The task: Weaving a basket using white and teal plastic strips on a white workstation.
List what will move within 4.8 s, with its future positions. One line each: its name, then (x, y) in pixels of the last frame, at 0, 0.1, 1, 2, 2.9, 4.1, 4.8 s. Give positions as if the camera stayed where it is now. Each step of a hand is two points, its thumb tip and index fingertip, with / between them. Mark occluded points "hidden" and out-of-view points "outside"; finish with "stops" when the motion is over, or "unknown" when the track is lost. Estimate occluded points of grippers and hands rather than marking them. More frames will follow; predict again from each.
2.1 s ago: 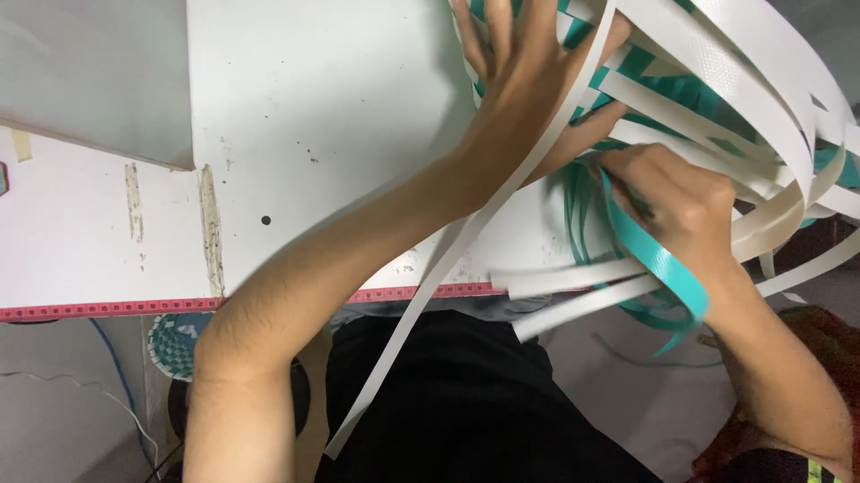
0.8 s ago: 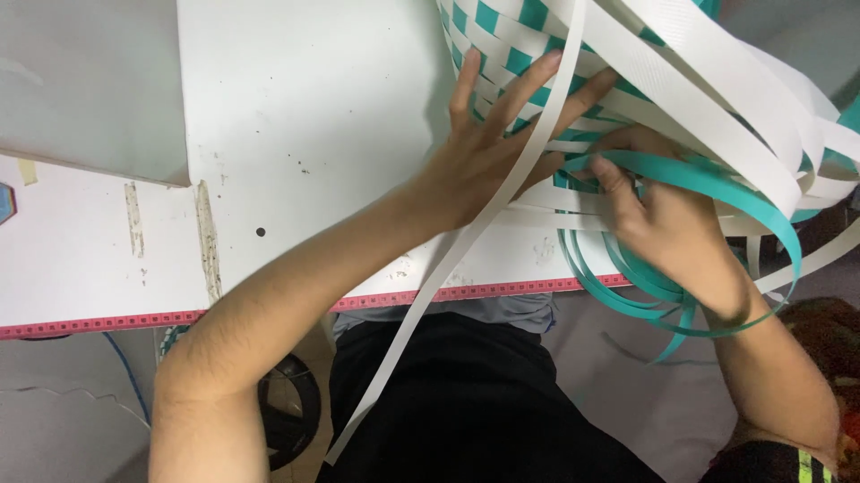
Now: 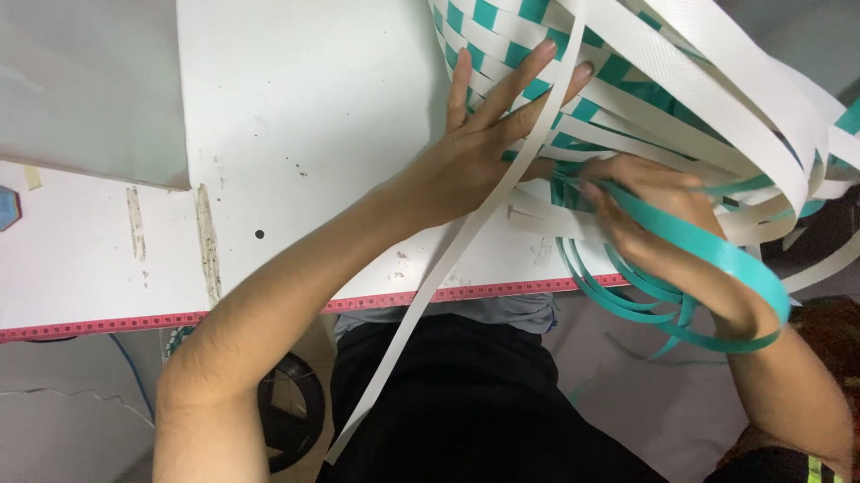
white and teal woven basket: (598, 87) (597, 87) (598, 81) (587, 79) (596, 81) (607, 80) (610, 58)
left hand: (547, 154)/(559, 101) (553, 159)/(557, 97) (561, 135)/(574, 147) (565, 143)/(573, 125) (542, 218)/(542, 198) (560, 249)/(610, 178) (576, 131)/(587, 113)
right hand: (589, 180)/(577, 185) (587, 173)/(571, 177) (595, 168)/(588, 163) (582, 186)/(574, 182) (657, 200)/(651, 181) (661, 152)/(664, 155) (729, 159)/(636, 152)

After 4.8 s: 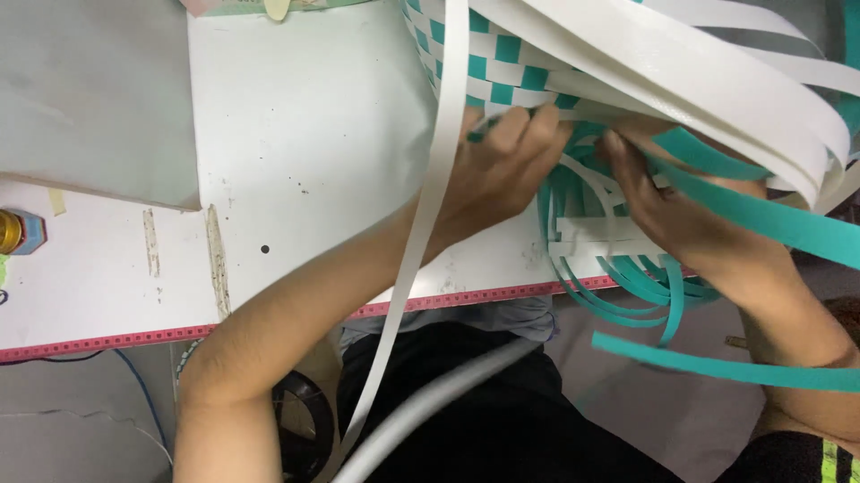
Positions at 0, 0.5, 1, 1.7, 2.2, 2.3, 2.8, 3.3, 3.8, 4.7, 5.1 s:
left hand: (547, 140)/(557, 124) (554, 126)/(554, 171) (532, 127)/(561, 155) (481, 101)/(535, 125) (537, 104)/(564, 110) (529, 94)/(567, 107) (577, 86)/(585, 112) (580, 99)/(595, 104) (490, 61)/(512, 63) (573, 56)/(587, 81) (597, 67)/(611, 92)
right hand: (701, 161)/(614, 159) (616, 173)/(628, 167) (614, 155)/(609, 146) (626, 131)/(623, 138) (608, 109)/(607, 111) (608, 115)/(611, 103) (622, 128)/(628, 126) (637, 131)/(655, 119) (659, 109)/(654, 145) (652, 84)/(650, 119) (666, 97)/(669, 84)

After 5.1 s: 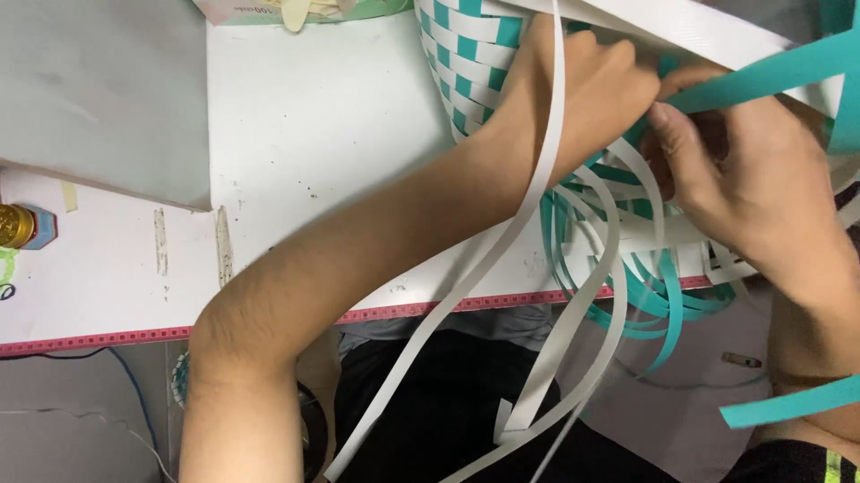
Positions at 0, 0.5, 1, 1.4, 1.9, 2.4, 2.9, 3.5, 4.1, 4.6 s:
white and teal woven basket: (585, 74) (591, 73) (586, 69) (573, 85) (579, 68) (579, 70) (569, 84) (569, 93) (577, 97) (563, 95)
left hand: (598, 82)/(611, 105) (621, 89)/(649, 70) (633, 58)/(630, 71) (549, 8)/(637, 68) (611, 98)/(642, 78) (585, 116)/(623, 106) (569, 164)/(589, 94) (545, 157)/(564, 100) (566, 150)/(564, 106) (465, 125)/(415, 46)
right hand: (663, 110)/(666, 98) (671, 102)/(659, 117) (686, 85)/(708, 82) (699, 63)/(658, 124) (663, 60)/(680, 36) (634, 32)/(646, 93) (630, 22)/(636, 96) (628, 75)/(664, 82) (588, 207)/(564, 186) (544, 186)/(550, 195)

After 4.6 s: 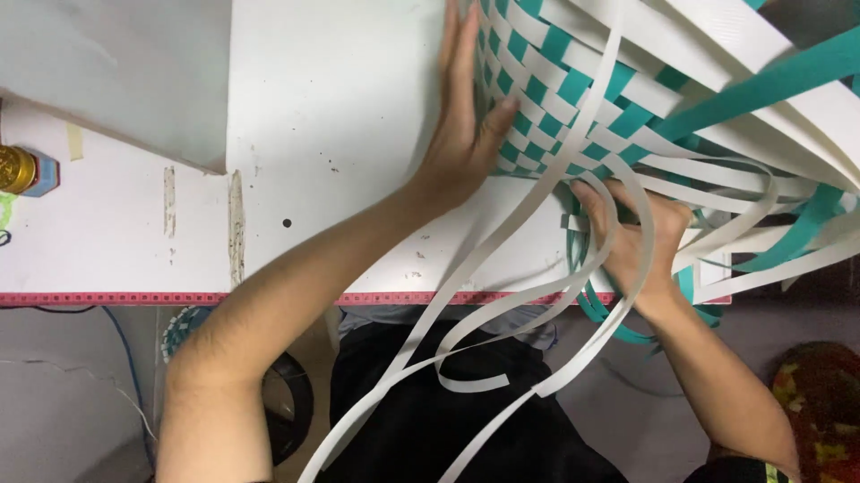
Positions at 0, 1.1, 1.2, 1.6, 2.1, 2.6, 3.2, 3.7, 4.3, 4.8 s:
white and teal woven basket: (625, 87) (603, 91) (606, 93) (613, 101) (607, 98) (610, 107) (611, 113) (605, 117) stops
left hand: (517, 110)/(473, 16) (484, 156)/(471, 136) (489, 166)/(477, 136) (500, 166)/(468, 142) (489, 188)/(489, 138) (497, 169)/(496, 129) (500, 138)/(476, 146) (505, 157)/(489, 140) (486, 126)/(489, 140) (496, 126)/(482, 137)
right hand: (583, 183)/(587, 193) (566, 193)/(592, 221) (567, 194)/(606, 233) (565, 196)/(577, 207) (566, 182)/(611, 225) (566, 179)/(608, 219) (528, 179)/(531, 140) (530, 176)/(511, 156) (531, 160)/(522, 139) (534, 162)/(514, 144)

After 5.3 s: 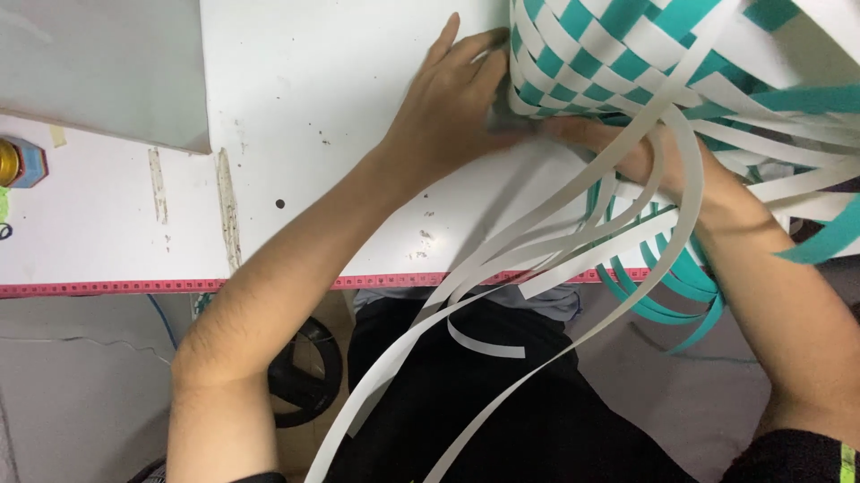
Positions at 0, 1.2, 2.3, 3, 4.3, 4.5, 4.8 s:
white and teal woven basket: (645, 67) (703, 57) (676, 61) (704, 42) (725, 27) (725, 30) (719, 30)
left hand: (539, 133)/(511, 59) (621, 108)/outside (621, 88)/outside (719, 64)/(696, 7) outside outside/(728, 9) outside/(642, 23)
right hand: (559, 129)/(535, 102) (566, 125)/(544, 81) (612, 151)/(602, 119) (620, 175)/(607, 126) (704, 28)/(733, 62) (710, 47)/(790, 37) (708, 67)/(748, 88)

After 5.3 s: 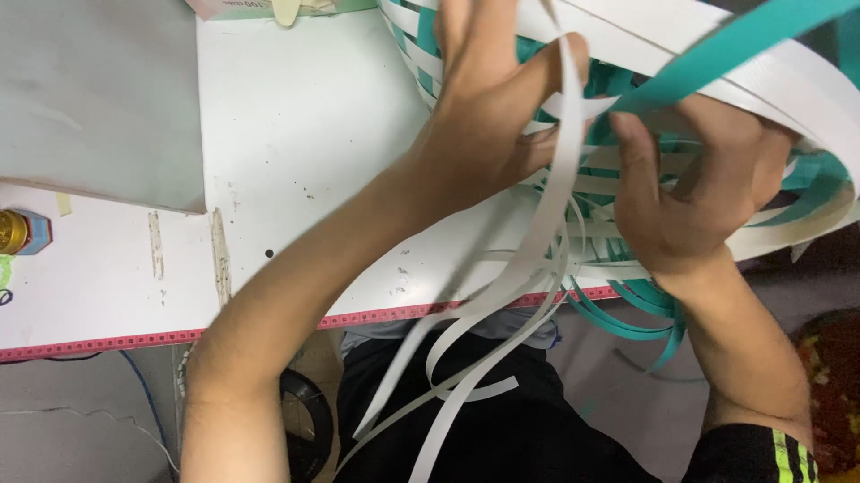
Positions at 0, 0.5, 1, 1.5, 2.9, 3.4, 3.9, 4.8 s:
left hand: (596, 101)/(565, 80) (576, 116)/(576, 91) (544, 108)/outside (462, 5)/outside (583, 154)/(602, 132) (582, 107)/(605, 51) (581, 107)/(587, 48) (577, 113)/(569, 53)
right hand: (627, 110)/(670, 107) (645, 118)/(617, 96) (665, 100)/(615, 116) (671, 85)/(647, 89) (614, 45)/(637, 59) (592, 209)/(582, 196) (596, 212)/(574, 226) (580, 230)/(559, 231)

